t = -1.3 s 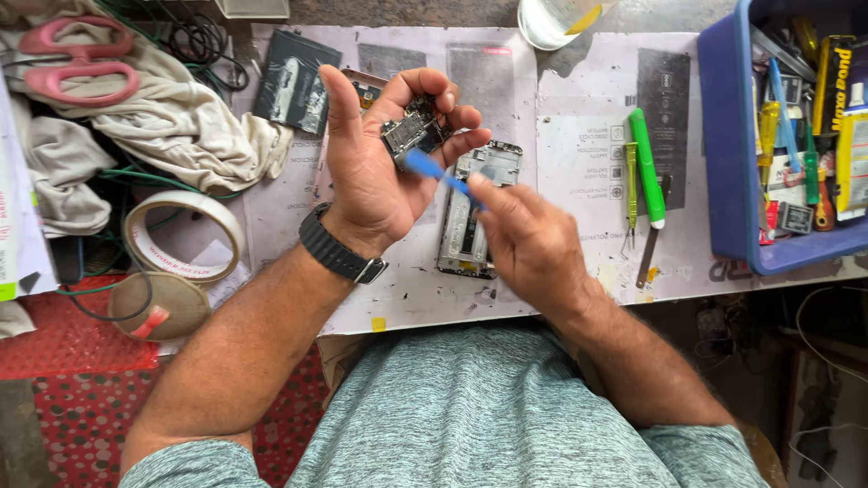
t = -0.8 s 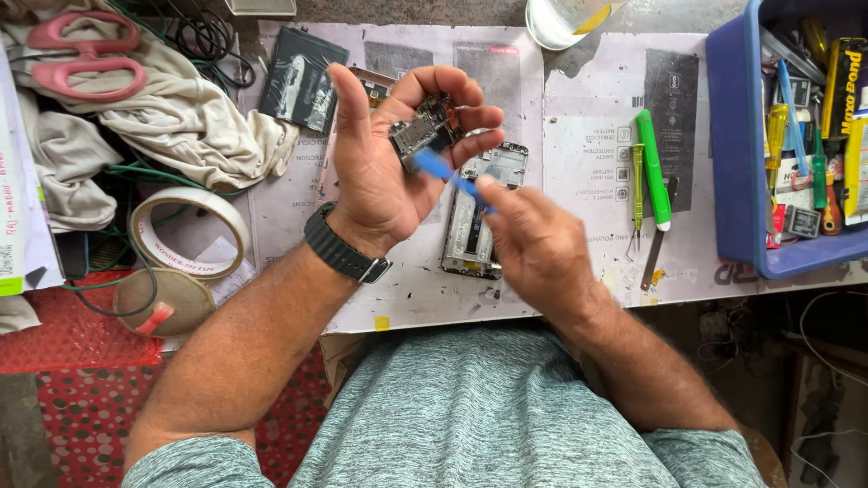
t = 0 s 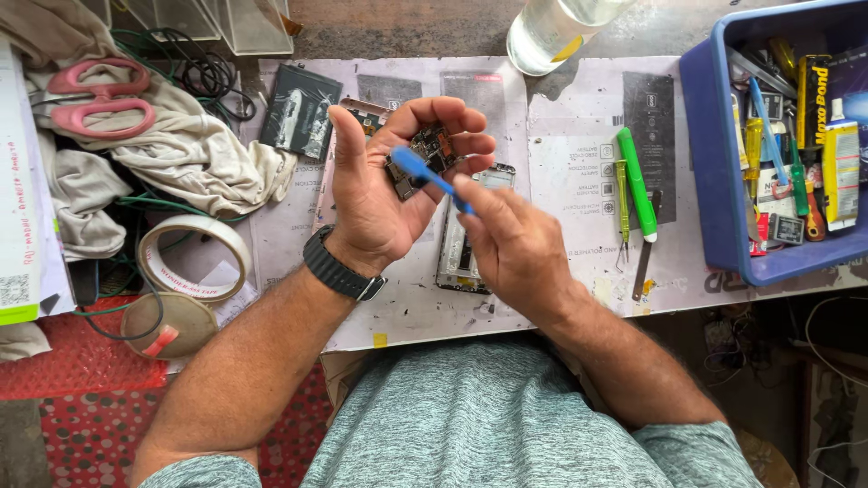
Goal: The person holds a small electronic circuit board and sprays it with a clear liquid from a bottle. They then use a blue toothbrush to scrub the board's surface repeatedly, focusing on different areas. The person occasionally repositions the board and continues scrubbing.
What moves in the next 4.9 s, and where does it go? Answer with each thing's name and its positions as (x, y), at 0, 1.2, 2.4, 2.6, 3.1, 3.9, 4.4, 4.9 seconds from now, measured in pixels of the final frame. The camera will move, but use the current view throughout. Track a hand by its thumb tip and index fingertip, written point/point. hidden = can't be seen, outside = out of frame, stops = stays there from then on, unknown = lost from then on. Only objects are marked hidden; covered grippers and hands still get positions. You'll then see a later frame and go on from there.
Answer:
small circuit board: (420, 160) (420, 160) (420, 161) (419, 159) (415, 159) (408, 151) (432, 137) (446, 141)
blue toothbrush: (458, 202) (480, 181) (474, 187) (477, 192) (467, 186) (493, 201) (469, 191) (529, 146)
left hand: (321, 116)/(454, 118) (320, 97)/(458, 98) (319, 95)/(457, 101) (318, 93)/(457, 100) (327, 103)/(454, 103) (303, 91)/(442, 100) (334, 119)/(446, 87) (332, 103)/(462, 84)
right hand: (465, 216)/(462, 178) (473, 199)/(481, 158) (470, 201)/(474, 164) (475, 203)/(481, 168) (466, 204)/(469, 166) (489, 209)/(492, 176) (443, 182)/(451, 155) (496, 153)/(495, 156)

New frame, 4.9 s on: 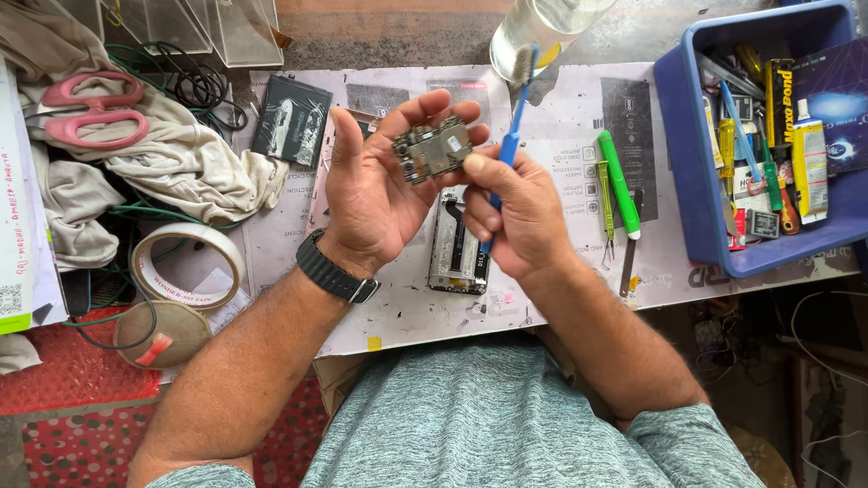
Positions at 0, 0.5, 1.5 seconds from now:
small circuit board: (433, 149) (415, 163) (395, 149)
blue toothbrush: (509, 149) (565, 213) (576, 222)
left hand: (323, 115)/(446, 96) (327, 109)/(439, 118) (322, 89)/(419, 97)
right hand: (481, 160)/(480, 163) (547, 221)/(568, 229) unknown

